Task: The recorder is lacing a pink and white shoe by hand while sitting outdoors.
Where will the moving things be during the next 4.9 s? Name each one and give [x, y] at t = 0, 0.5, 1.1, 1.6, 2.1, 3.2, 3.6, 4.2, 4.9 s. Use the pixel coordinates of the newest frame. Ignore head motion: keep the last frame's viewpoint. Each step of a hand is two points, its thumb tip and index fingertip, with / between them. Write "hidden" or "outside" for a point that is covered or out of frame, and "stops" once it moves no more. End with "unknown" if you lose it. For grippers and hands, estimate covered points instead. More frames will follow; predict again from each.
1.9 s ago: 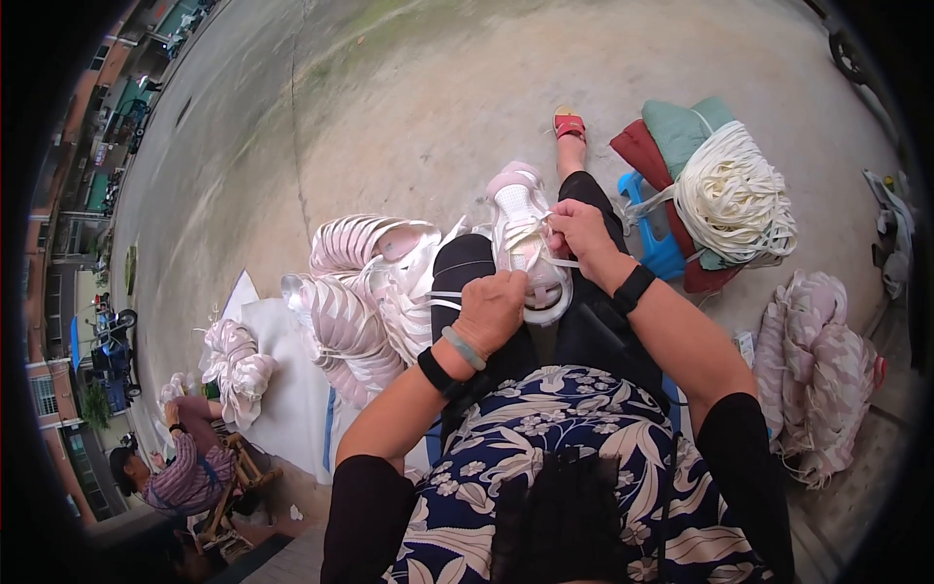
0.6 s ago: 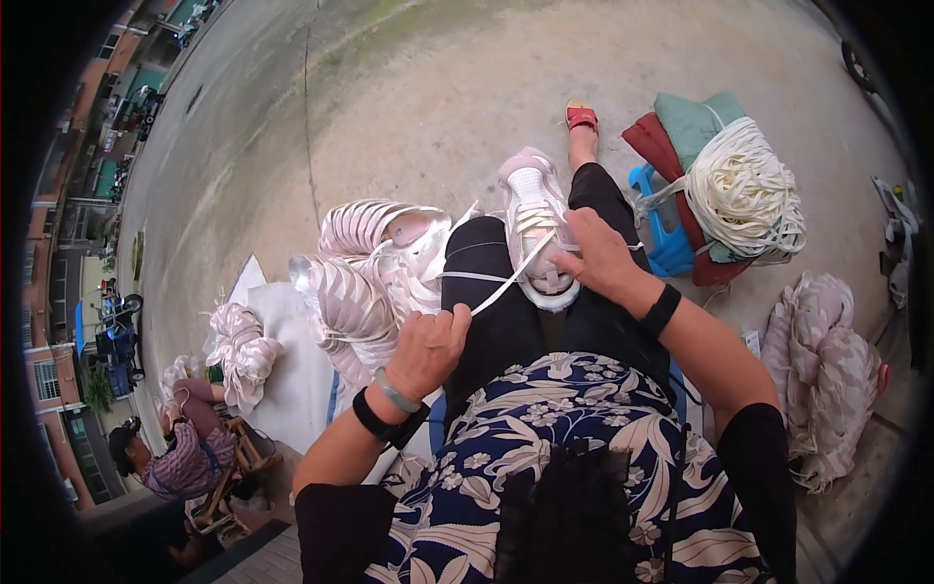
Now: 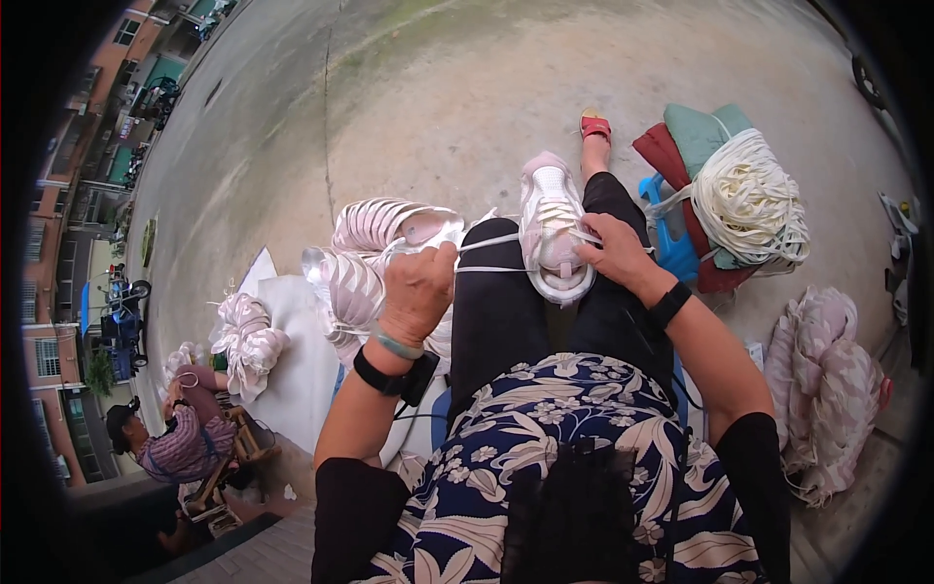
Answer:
pink and white shoe: [553, 228] [526, 238] [547, 226] [550, 228] [558, 231] [544, 228] stops
white shoelace: [531, 234] [524, 243] [617, 198] [627, 198] [616, 214] [544, 224] [542, 223] [542, 227] [538, 230]
left hand: [448, 265]/[448, 267] [485, 270]/[488, 246] [557, 247]/[539, 237] [542, 259]/[528, 248] [541, 250]/[534, 241] [530, 258]/[536, 243] [531, 261]/[534, 248] [530, 261]/[531, 254] [523, 264]/[530, 250]
right hand: [580, 246]/[582, 228] [547, 225]/[539, 239] [799, 69]/[780, 45] [794, 57]/[783, 40] [802, 116]/[794, 106] [569, 253]/[572, 247] [564, 248]/[565, 238] [568, 257]/[567, 243] [560, 256]/[561, 241]

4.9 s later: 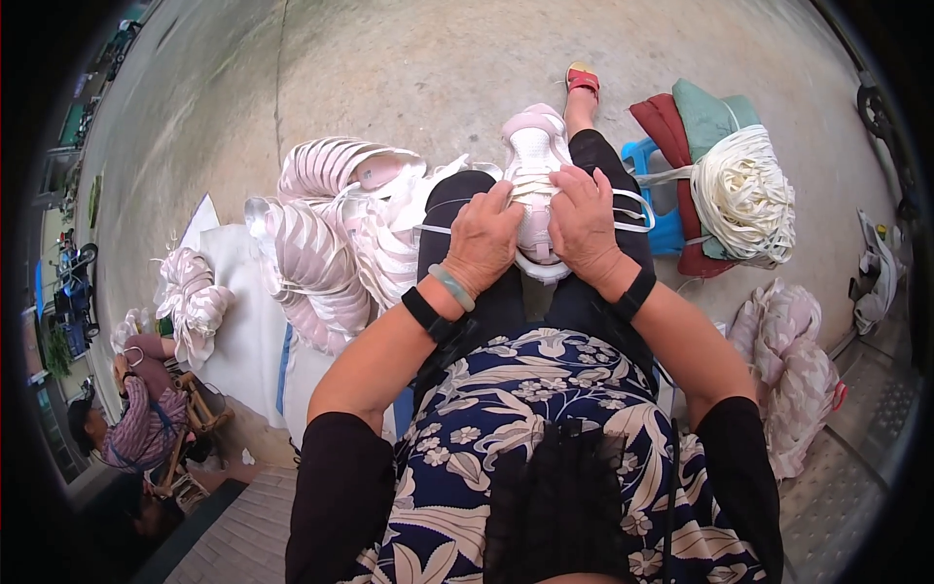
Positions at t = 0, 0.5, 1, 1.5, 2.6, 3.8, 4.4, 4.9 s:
left hand: [510, 224]/[520, 209] [507, 218]/[520, 205] [501, 219]/[517, 202] [499, 210]/[514, 197] [528, 201]/[525, 195] [478, 205]/[484, 200] [329, 246]/[329, 252] [276, 287]/[275, 287]
right hand: [553, 219]/[557, 204] [554, 216]/[557, 202] [556, 214]/[554, 207] [541, 206]/[543, 201] [555, 202]/[554, 196] [598, 170]/[593, 163] [620, 203]/[618, 199] [771, 225]/[766, 213]

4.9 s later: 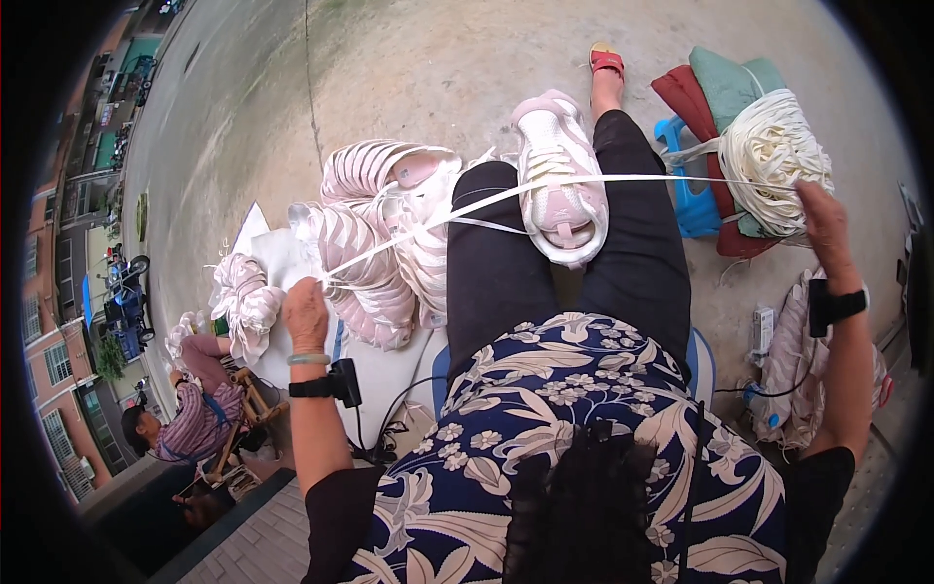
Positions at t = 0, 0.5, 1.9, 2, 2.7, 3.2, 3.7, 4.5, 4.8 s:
left hand: [316, 285]/[316, 286] [407, 260]/[412, 267] [501, 196]/[502, 205] [502, 198]/[499, 205] [515, 182]/[512, 179] [516, 186]/[513, 184] [528, 185]/[520, 184] [491, 178]/[496, 179] [507, 188]/[502, 184]
right hand: [805, 196]/[799, 182] [710, 200]/[710, 206] [595, 174]/[596, 176] [595, 175]/[596, 176] [579, 192]/[589, 193] [554, 207]/[544, 205] [547, 200]/[547, 202] [744, 268]/[743, 266] [714, 252]/[719, 245]

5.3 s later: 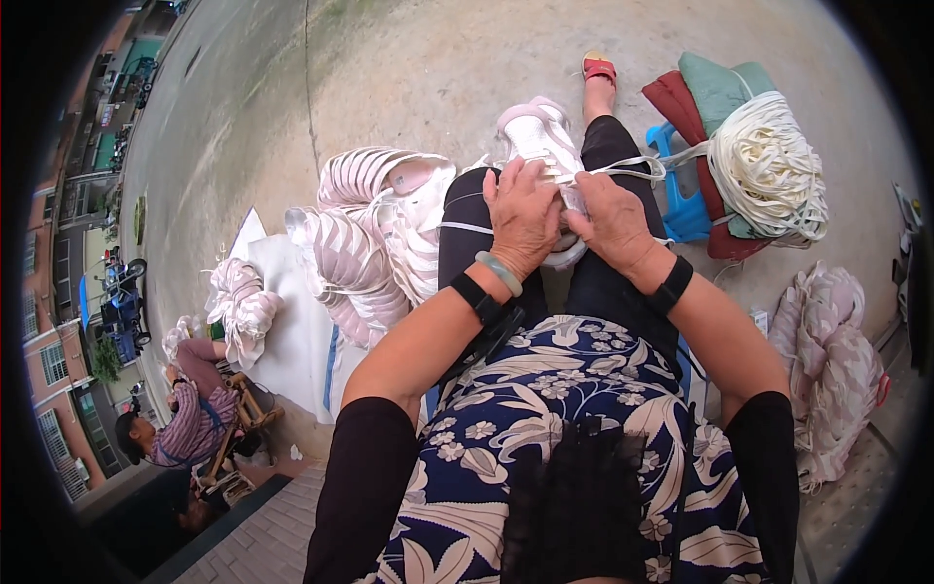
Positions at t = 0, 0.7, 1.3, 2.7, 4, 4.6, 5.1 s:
white shoelace: [562, 172] [555, 172] [537, 199] [553, 199] [576, 193] [564, 191] [562, 191]
left hand: [556, 203]/[557, 189] [530, 209]/[531, 206] [427, 290]/[423, 279] [519, 230]/[503, 200] [560, 249]/[561, 239] [573, 229]/[574, 221] [573, 231]/[577, 218]
right hand: [571, 215]/[576, 184] [577, 211]/[574, 183] [578, 212]/[580, 184] [662, 232]/[662, 213] [748, 174]/[751, 179] [677, 197]/[680, 221] [622, 191]/[620, 205]

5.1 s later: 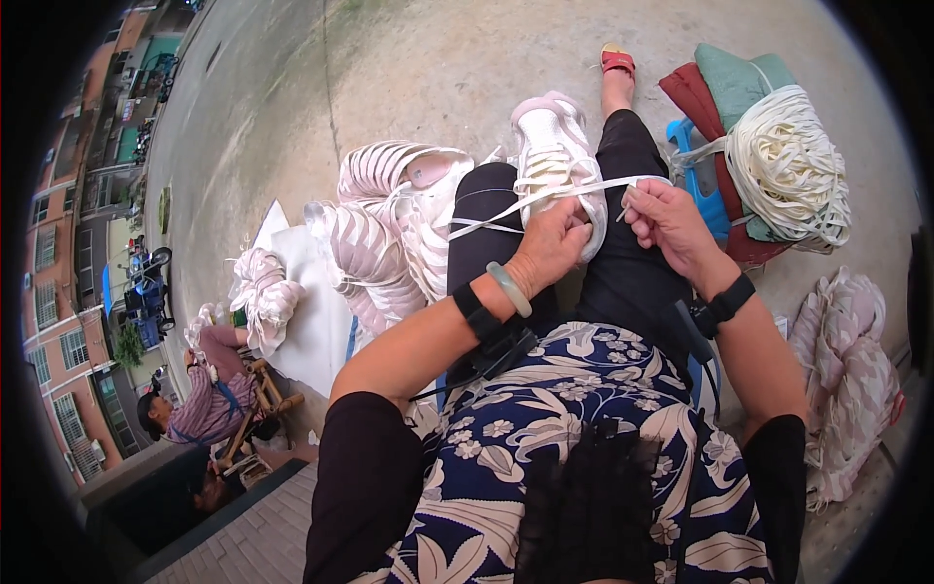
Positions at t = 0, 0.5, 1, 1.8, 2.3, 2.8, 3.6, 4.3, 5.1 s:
white shoelace: [571, 188] [564, 184] [564, 179] [567, 176] [564, 177] [561, 181] [568, 191] [572, 189] [542, 197]
left hand: [583, 229]/[588, 216] [586, 225]/[590, 211] [586, 218]/[591, 212] [582, 215]/[588, 202] [585, 212]/[591, 202] [583, 206]/[588, 215] [503, 248]/[496, 233] [525, 215]/[523, 183] [407, 234]/[407, 237]
right hand: [632, 190]/[630, 203] [612, 194]/[615, 201] [603, 189]/[606, 194] [599, 195]/[604, 188] [595, 197]/[606, 198] [584, 201]/[603, 205] [613, 188]/[613, 170] [640, 157]/[637, 173] [558, 223]/[554, 227]

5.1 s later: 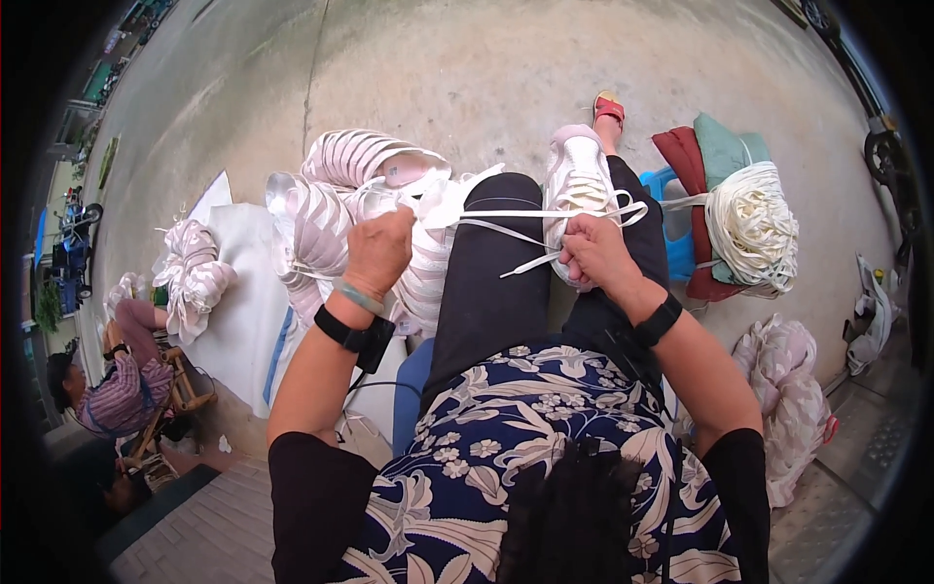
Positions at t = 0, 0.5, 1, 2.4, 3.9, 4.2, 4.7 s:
white shoelace: [558, 213] [567, 209] [584, 207] [583, 215] [594, 220] [592, 215] [580, 210]
pink and white unlaced shoe upper: [435, 204] [435, 204] [435, 204] [435, 204] [446, 204] [429, 207] [399, 187]
left hand: [407, 222]/[406, 225] [531, 209]/[539, 218] [548, 195]/[547, 201] [533, 228]/[532, 230] [443, 221]/[431, 204] [428, 237]/[416, 231] [342, 199]/[335, 209]
right hand: [568, 240]/[561, 244] [565, 236]/[569, 243] [573, 234]/[564, 242] [643, 276]/[641, 278] [635, 230]/[636, 232] stops

